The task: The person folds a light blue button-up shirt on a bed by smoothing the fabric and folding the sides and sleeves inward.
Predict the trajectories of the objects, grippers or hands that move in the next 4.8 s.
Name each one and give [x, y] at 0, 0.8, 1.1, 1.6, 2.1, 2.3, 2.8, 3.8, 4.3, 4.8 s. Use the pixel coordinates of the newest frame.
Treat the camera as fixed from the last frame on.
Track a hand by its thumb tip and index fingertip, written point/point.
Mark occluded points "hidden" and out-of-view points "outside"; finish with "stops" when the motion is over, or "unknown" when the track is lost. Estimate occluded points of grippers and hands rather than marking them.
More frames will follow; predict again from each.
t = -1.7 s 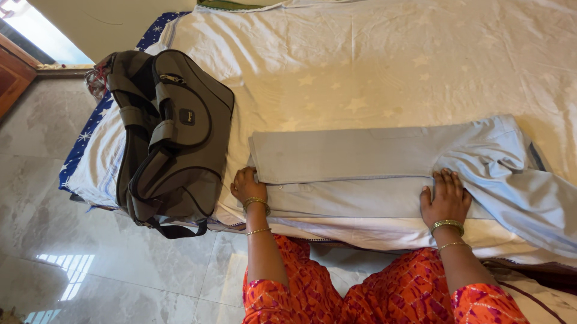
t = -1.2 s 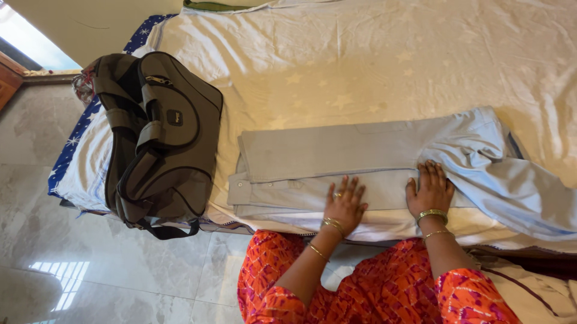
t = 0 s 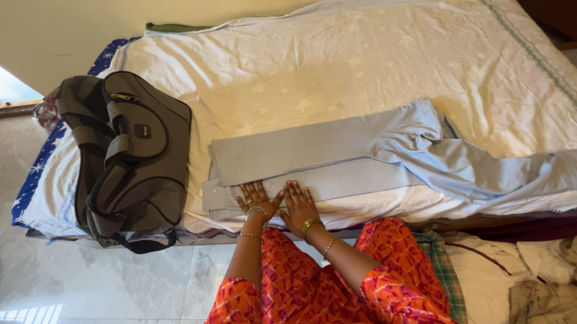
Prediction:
left hand: [285, 193]/[257, 178] [284, 192]/[256, 179] [283, 193]/[256, 180] [283, 193]/[256, 180] [363, 203]/[339, 178] [419, 192]/[397, 164] [384, 185]/[366, 161] [309, 181]/[290, 168] [293, 186]/[280, 171] [273, 179]/[259, 173]
right hand: [280, 211]/[286, 186] [325, 199]/[335, 177] [346, 190]/[359, 172] [397, 166]/[413, 163] [397, 166]/[414, 159] [397, 166]/[413, 156] [400, 168]/[412, 162] stops

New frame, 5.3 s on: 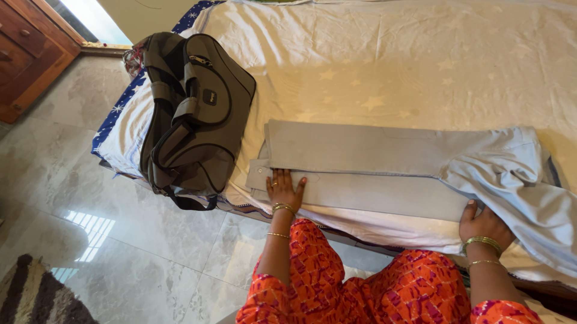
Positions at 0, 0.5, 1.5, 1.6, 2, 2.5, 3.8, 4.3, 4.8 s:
left hand: [305, 178]/[285, 167] [283, 169]/[271, 167] [270, 158]/[268, 160] [270, 155]/[266, 159] [270, 155]/[265, 158] [272, 145]/[266, 148] [272, 128]/[268, 140] [274, 132]/[267, 138] [268, 132]/[259, 130]

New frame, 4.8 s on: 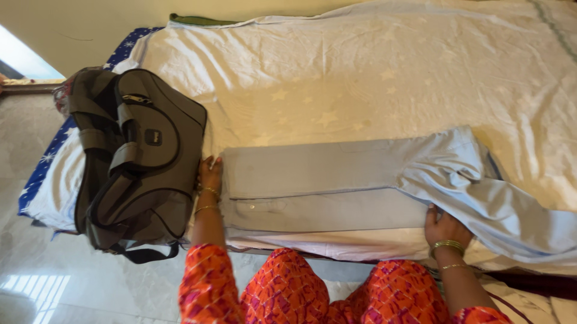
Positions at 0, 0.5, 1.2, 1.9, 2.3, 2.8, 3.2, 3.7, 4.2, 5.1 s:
left hand: [222, 158]/[213, 157] [320, 174]/[310, 155] [329, 183]/[319, 166] [321, 197]/[309, 190] [324, 186]/[313, 186] [323, 186]/[313, 186] [322, 189]/[313, 187] [323, 192]/[312, 189] [358, 205]/[357, 202] [393, 210]/[389, 215]
right hand: [430, 206]/[447, 201] [431, 206]/[445, 203] [548, 248]/[537, 221] [337, 218]/[327, 200] [435, 184]/[437, 178] [406, 204]/[411, 204] [419, 208]/[419, 205] [431, 159]/[433, 168] [435, 153]/[432, 173] [426, 161]/[429, 171]

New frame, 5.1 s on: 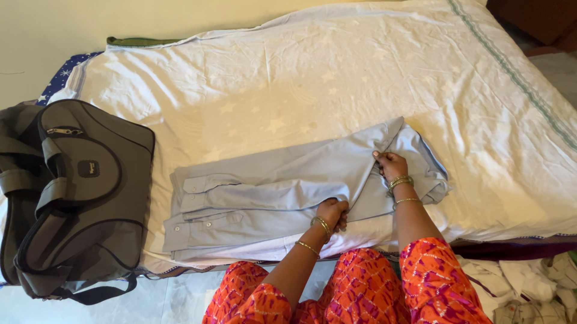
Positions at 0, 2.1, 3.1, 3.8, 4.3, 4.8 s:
left hand: [347, 205]/[345, 211] [174, 162]/[181, 169] [174, 193]/[167, 189] [175, 191]/[165, 193] [198, 185]/[185, 171] [204, 181]/[194, 172]
right hand: [374, 153]/[378, 163] [376, 154]/[380, 165] [373, 159]/[378, 166] [373, 159]/[379, 165] [373, 157]/[379, 165] [337, 150]/[339, 148]

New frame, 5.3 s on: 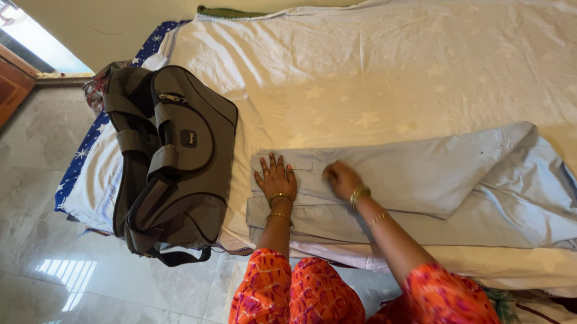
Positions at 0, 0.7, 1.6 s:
light blue button-up shirt: [410, 193] [406, 192] [395, 191]
right hand: [329, 179]/[327, 179] [302, 186]/[312, 164] [446, 162]/[470, 151]

